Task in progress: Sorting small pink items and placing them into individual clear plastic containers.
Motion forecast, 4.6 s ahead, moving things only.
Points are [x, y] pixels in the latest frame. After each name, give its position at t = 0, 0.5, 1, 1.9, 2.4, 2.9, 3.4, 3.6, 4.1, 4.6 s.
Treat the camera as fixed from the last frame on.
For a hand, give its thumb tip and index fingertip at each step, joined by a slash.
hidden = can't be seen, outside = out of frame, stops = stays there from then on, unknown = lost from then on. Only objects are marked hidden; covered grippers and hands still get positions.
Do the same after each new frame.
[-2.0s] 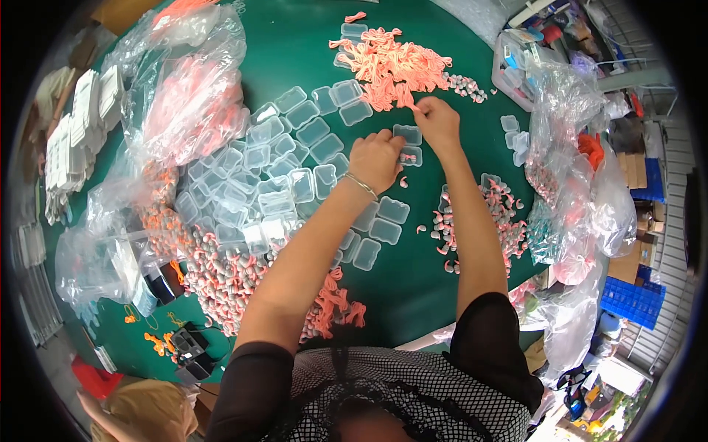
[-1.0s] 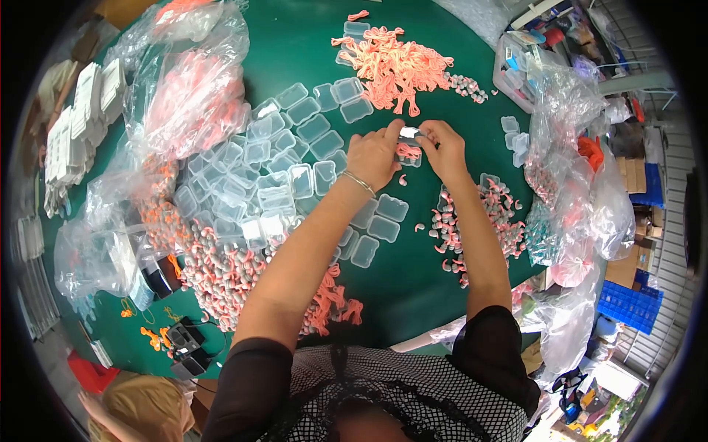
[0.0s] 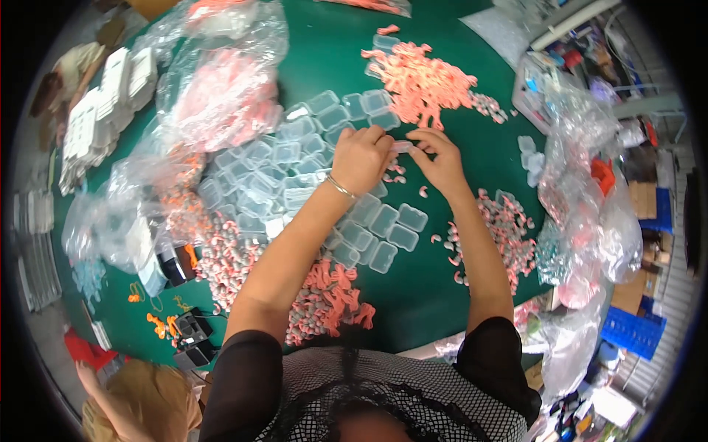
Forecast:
clear hinged plastic container: [402, 146] [217, 79] hidden hidden hidden hidden hidden hidden hidden hidden
clear hinged plastic container: [382, 116] [384, 117] [425, 149] [432, 155] [432, 152] [435, 155] [431, 156] [432, 156] [435, 165] [414, 140]
coiled pink cord: [437, 120] [437, 120] [437, 120] [437, 120] [437, 120] [442, 122] [431, 162] [432, 164] hidden hidden
small pink and gray earplug: hidden hidden hidden [488, 111] [436, 169] [433, 167] hidden hidden hidden hidden
left hand: [388, 154]/[390, 145] [213, 87]/[209, 81] [388, 164]/[392, 156] [380, 151]/[383, 148] [425, 167]/[425, 164] [423, 176]/[427, 153] [419, 178]/[423, 155] [420, 177]/[422, 154] [426, 165]/[429, 151] [407, 147]/[400, 139]
right hand: [410, 151]/[411, 134] [394, 132]/[396, 116] [437, 170]/[438, 166] [485, 115]/[490, 111] [438, 167]/[441, 164] [445, 123]/[448, 123] [441, 166]/[441, 161] [441, 161]/[442, 151] [437, 175]/[439, 160] [414, 155]/[415, 136]

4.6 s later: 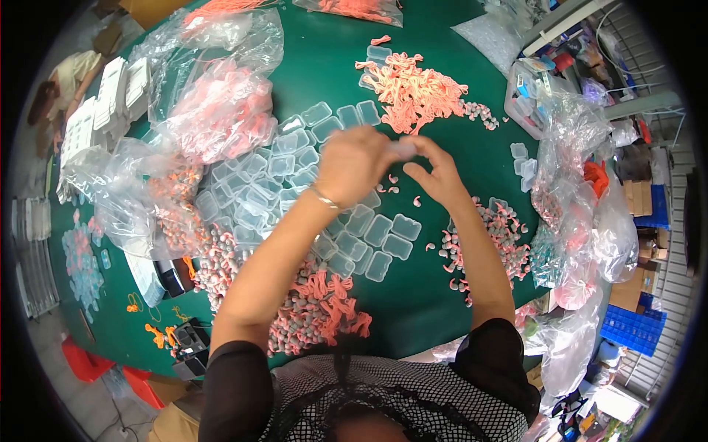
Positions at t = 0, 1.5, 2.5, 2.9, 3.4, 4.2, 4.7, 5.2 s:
clear hinged plastic container: [358, 115] [433, 166] stops
plastic bag of packed pink cases: [219, 102] [219, 102] [219, 102] [219, 102] [225, 80] [613, 176] [611, 215] [657, 207]
large empty clear plastic bag: hidden hidden hidden hidden hidden [620, 391] [620, 391] [565, 361]
left hand: [395, 156]/[389, 149] [386, 148]/[386, 141] [389, 158]/[388, 152] [394, 195]/[393, 185] [332, 266]/[329, 257] [325, 299]/[323, 294] [319, 291]/[316, 286] [338, 290]/[337, 285]
right hand: [403, 164]/[403, 145] [447, 172]/[437, 165] [455, 139]/[458, 133] [296, 119]/[321, 54] [237, 33]/[242, 32] [666, 187]/[667, 184] [664, 228]/[668, 225] [615, 329]/[636, 343]

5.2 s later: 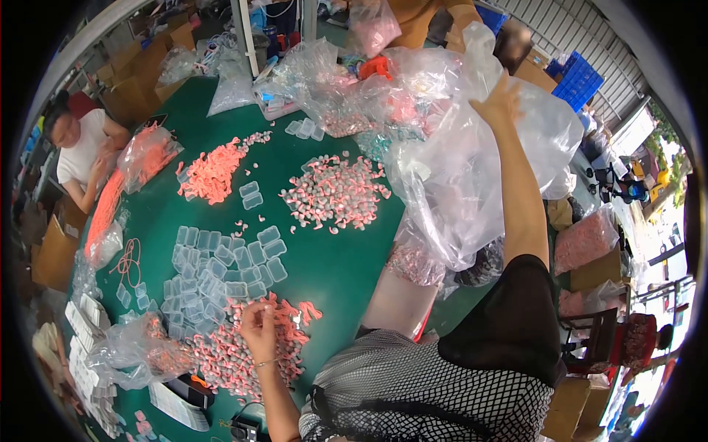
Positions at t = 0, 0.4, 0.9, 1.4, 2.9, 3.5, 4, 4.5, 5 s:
large empty clear plastic bag: [476, 160] [477, 135] [275, 234] [101, 333] [145, 325] [156, 364] [149, 338] [151, 289] [153, 310]
left hand: [269, 308]/[266, 306] [292, 300]/[289, 297] [246, 306]/[235, 294] [75, 363]/[71, 362] [84, 274]/[78, 275] [126, 317]/[119, 313] [109, 307]/[105, 306] [121, 295]/[117, 294] [121, 296]/[119, 293]
right hand: [477, 97]/[505, 74] [525, 28]/[529, 26] outside [63, 95]/[64, 110] [216, 239]/[202, 238] [155, 266]/[149, 265] [186, 259]/[181, 259] [160, 279]/[141, 271] [170, 289]/[171, 295]

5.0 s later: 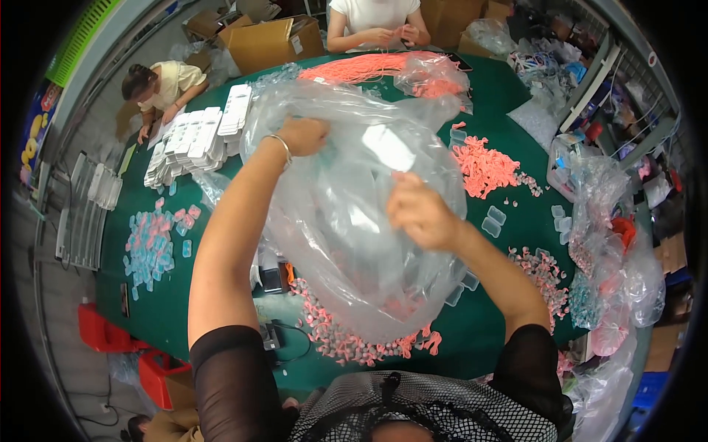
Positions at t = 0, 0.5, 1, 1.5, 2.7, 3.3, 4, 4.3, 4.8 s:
large empty clear plastic bag: [354, 204] [361, 186] [342, 197] [352, 187] [380, 183] stops
small pink and gray earplug: hidden hidden hidden hidden [521, 203] [510, 203] [505, 224] [493, 225] [490, 227]
left hand: [319, 142]/[319, 138] [370, 180]/[371, 171] [348, 212]/[345, 205] [345, 190]/[345, 185] [484, 233]/[483, 230] [484, 225]/[482, 221] [485, 228]/[483, 224] [485, 228]/[483, 224] [481, 234]/[485, 216]
right hand: [400, 221]/[397, 227] [422, 206]/[401, 198] [392, 192]/[376, 189] [395, 184]/[380, 163] [491, 242]/[491, 239] [509, 206]/[511, 202] [506, 226]/[505, 222] [495, 228]/[497, 225] [496, 225]/[495, 223]

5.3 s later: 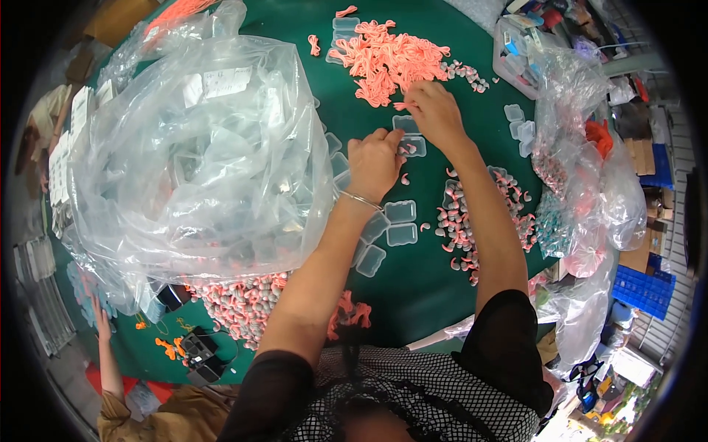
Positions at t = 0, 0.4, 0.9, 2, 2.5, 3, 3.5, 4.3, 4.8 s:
clear hinged plastic container: [409, 136] [408, 136] [410, 137] [385, 134] [370, 134] stops
clear hinged plastic container: [522, 130] [522, 130] [522, 130] [525, 135] [517, 130] [454, 138] [419, 140] [420, 140] [410, 134]
coiled pink cord: [403, 106] [407, 143] [408, 145] [387, 133] [370, 132] stops
left hand: [401, 159]/[400, 136] [399, 160]/[400, 134] [399, 157]/[399, 129] [366, 142]/[368, 128] [368, 163]/[370, 156] [389, 159]/[388, 156] [386, 149]/[389, 140] [410, 145]/[410, 139] [405, 146]/[402, 132]
right hand: [412, 105]/[409, 101] [416, 142]/[414, 136] [422, 126]/[417, 113] [500, 112]/[506, 98] [505, 129]/[504, 119] [454, 146]/[455, 143] [430, 162]/[422, 157] [441, 134]/[446, 129] [450, 123]/[455, 118]

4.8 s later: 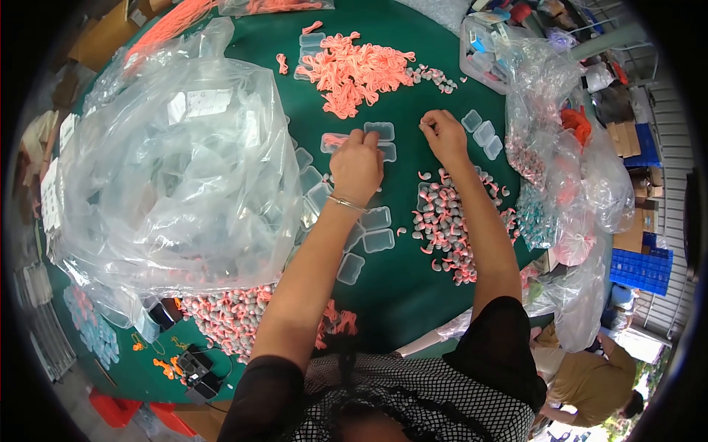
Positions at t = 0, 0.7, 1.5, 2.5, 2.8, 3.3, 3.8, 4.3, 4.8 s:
clear hinged plastic container: [381, 141] [381, 142] [378, 142] [381, 143] [379, 143] [380, 143] [384, 145] [391, 152] [191, 173]
coiled pink cord: hidden hidden hidden [370, 96] [382, 107] [383, 149] [386, 151] hidden hidden
small pink and gray earplug: hidden [443, 84] [385, 153] [385, 155] [385, 155] hidden hidden hidden hidden
left hand: [378, 153]/[374, 140] [382, 166]/[375, 147] [379, 168]/[375, 144] [380, 166]/[375, 142] [382, 167]/[375, 146] [380, 165]/[372, 131] [382, 165]/[377, 129] [387, 156]/[377, 148] [210, 162]/[194, 157]
right hand: [422, 126]/[426, 121] [442, 92]/[444, 90] [391, 155]/[389, 149] [371, 102]/[374, 92] [393, 106]/[392, 102] [393, 145]/[389, 139] [394, 136]/[395, 125] [392, 167]/[385, 143] [341, 139]/[337, 116]

